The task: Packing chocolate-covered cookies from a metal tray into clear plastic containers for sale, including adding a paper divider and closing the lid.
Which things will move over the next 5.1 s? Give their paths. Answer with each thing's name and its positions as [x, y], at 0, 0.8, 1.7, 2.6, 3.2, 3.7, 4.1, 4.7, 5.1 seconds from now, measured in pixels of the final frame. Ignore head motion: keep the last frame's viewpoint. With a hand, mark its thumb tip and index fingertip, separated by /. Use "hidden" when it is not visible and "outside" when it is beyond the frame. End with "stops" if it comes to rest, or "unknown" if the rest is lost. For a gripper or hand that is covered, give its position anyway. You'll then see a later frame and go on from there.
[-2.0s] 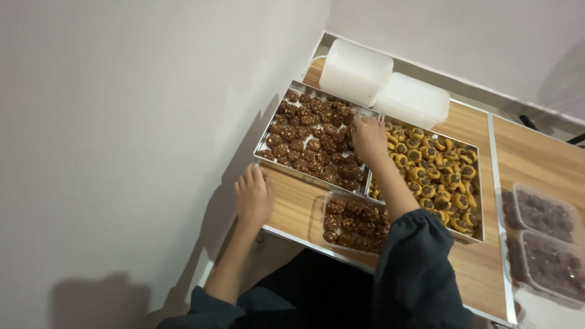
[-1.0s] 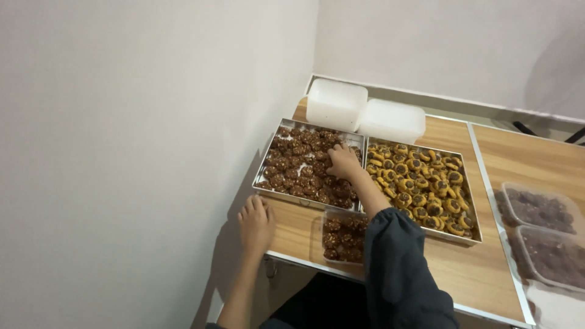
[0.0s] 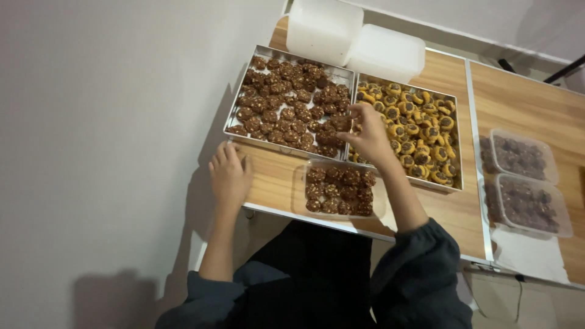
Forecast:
chocolate nut cookie: hidden hidden hidden hidden hidden [301, 71] [319, 176] [345, 234] [371, 192]
left hand: [247, 158]/[237, 149] [246, 158]/[236, 150] [241, 157]/[230, 145] [288, 71]/[290, 60] [313, 83]/[303, 79] [310, 82]/[305, 74] [315, 169]/[329, 174] [338, 231]/[332, 232] [269, 162]/[265, 157]
right hand: [337, 140]/[350, 112] [346, 137]/[352, 121] [407, 212]/[412, 207] [410, 214]/[413, 208] [408, 212]/[409, 207] [409, 216]/[410, 207] [392, 213]/[399, 201] [347, 243]/[358, 223] [372, 199]/[383, 179]

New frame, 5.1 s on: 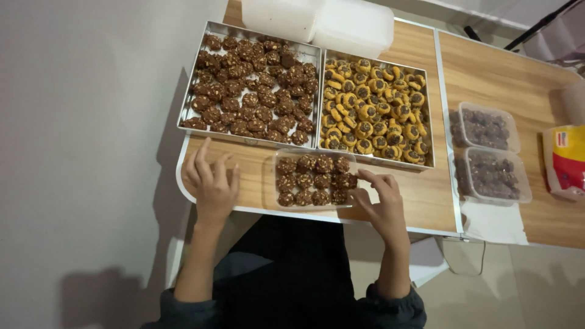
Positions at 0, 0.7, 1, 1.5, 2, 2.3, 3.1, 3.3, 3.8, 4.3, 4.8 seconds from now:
left hand: [235, 163]/[230, 158] [236, 162]/[231, 157] [237, 162]/[231, 157] [227, 163]/[223, 155] [220, 100]/[218, 98] [236, 51]/[236, 46] [220, 38]/[223, 37] [225, 35]/[216, 33] [213, 45]/[209, 38] [217, 51]/[205, 41] [221, 55]/[204, 46]
right hand: [350, 190]/[359, 169] [349, 188]/[353, 168] [352, 186]/[349, 166] [386, 194]/[391, 177] [400, 193]/[402, 184] [397, 193]/[398, 186] [400, 193]/[399, 187] [400, 196]/[398, 189] stops

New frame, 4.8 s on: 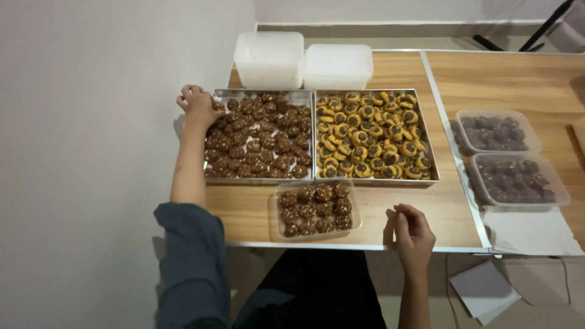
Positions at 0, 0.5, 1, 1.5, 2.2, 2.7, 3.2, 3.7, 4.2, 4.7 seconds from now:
left hand: [227, 114]/[213, 110] [231, 108]/[220, 101] [212, 129]/[218, 118] [210, 110]/[222, 105] [205, 106]/[206, 104] [207, 97]/[205, 97] [206, 97]/[211, 96] [198, 168]/[192, 154] [196, 209]/[178, 192] [201, 215]/[187, 193]

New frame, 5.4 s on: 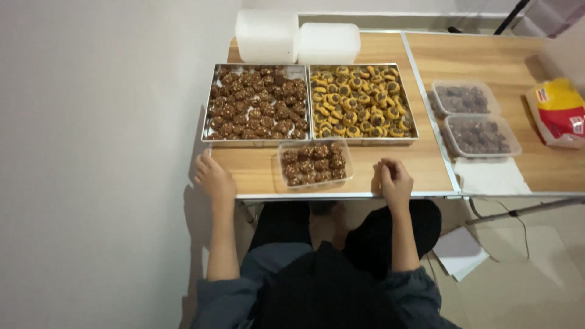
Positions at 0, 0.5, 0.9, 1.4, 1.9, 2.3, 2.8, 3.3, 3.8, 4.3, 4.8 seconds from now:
left hand: [217, 169]/[205, 151] [214, 168]/[203, 148] [212, 163]/[201, 143] [249, 75]/[261, 68] [250, 76]/[253, 67] [267, 71]/[277, 66] [276, 77]/[280, 69] [283, 74]/[283, 74] [300, 87]/[286, 83] [296, 84]/[288, 78] [293, 76]/[287, 73]

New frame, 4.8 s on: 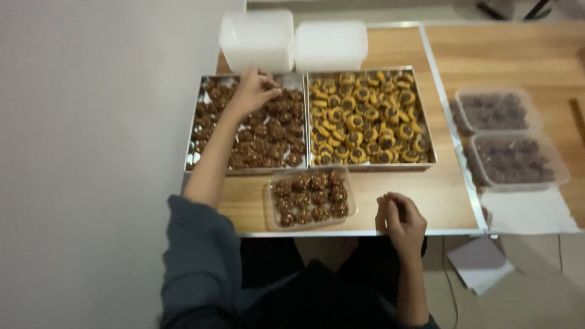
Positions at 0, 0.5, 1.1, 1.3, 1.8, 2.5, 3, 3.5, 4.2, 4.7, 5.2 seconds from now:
dark chocolate cookie: [271, 86] [319, 198] stops
left hand: [283, 92]/[277, 88] [323, 209]/[324, 198] [323, 213]/[318, 194] [322, 213]/[311, 198] [318, 211]/[308, 201] [250, 139]/[244, 133] [284, 140]/[265, 142] [288, 137]/[276, 133] [282, 127]/[267, 128] [250, 132]/[239, 133] [271, 137]/[293, 136]

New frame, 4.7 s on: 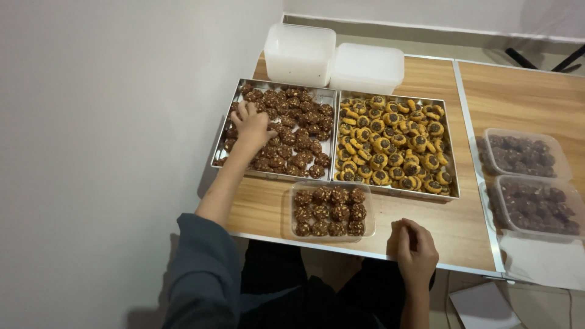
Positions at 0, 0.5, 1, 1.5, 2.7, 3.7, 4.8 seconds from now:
chocolate nut cookie: [316, 171] [316, 171] [316, 171] [310, 170] [324, 215] stops
left hand: [279, 136]/[268, 134] [299, 144]/[319, 146] [314, 177]/[302, 168] [312, 177]/[305, 160] [321, 224]/[315, 208] [321, 224]/[311, 211] [313, 167]/[295, 167]

